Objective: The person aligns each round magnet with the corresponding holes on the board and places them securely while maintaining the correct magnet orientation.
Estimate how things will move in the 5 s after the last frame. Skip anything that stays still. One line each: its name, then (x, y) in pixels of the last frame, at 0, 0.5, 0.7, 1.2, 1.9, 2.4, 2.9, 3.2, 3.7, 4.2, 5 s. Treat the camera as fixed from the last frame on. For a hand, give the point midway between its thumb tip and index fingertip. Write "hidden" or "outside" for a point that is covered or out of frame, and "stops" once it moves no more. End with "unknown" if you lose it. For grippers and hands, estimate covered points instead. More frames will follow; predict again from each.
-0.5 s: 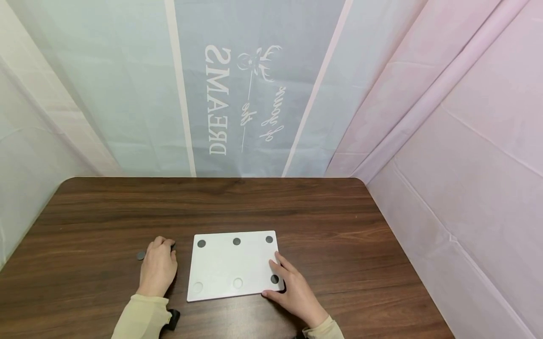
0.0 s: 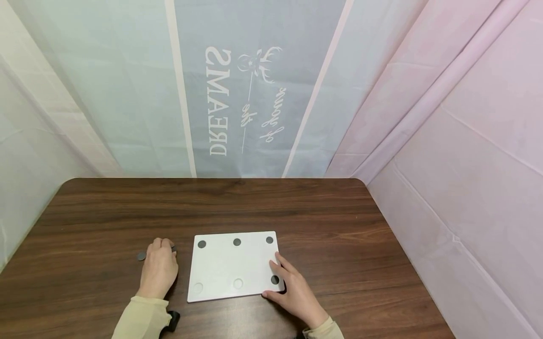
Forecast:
round dark gray magnet: (174, 249) (179, 251) (183, 255) (191, 266) (194, 281) (197, 284) stops
left hand: (173, 252) (181, 252) (185, 258) (196, 269) (199, 285) (202, 291) (204, 292) (203, 293) (195, 287) (171, 271) (149, 262)

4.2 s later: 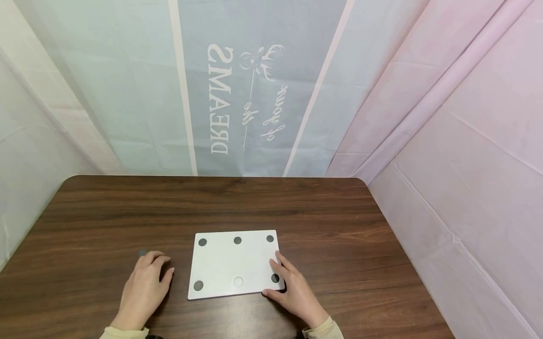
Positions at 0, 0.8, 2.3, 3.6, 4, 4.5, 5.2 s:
round dark gray magnet: (143, 252) hidden (152, 261) (196, 269) (212, 272) (230, 280) (239, 282)
left hand: (172, 268) (150, 259) (152, 266) (200, 272) (217, 277) (234, 285) (243, 289)

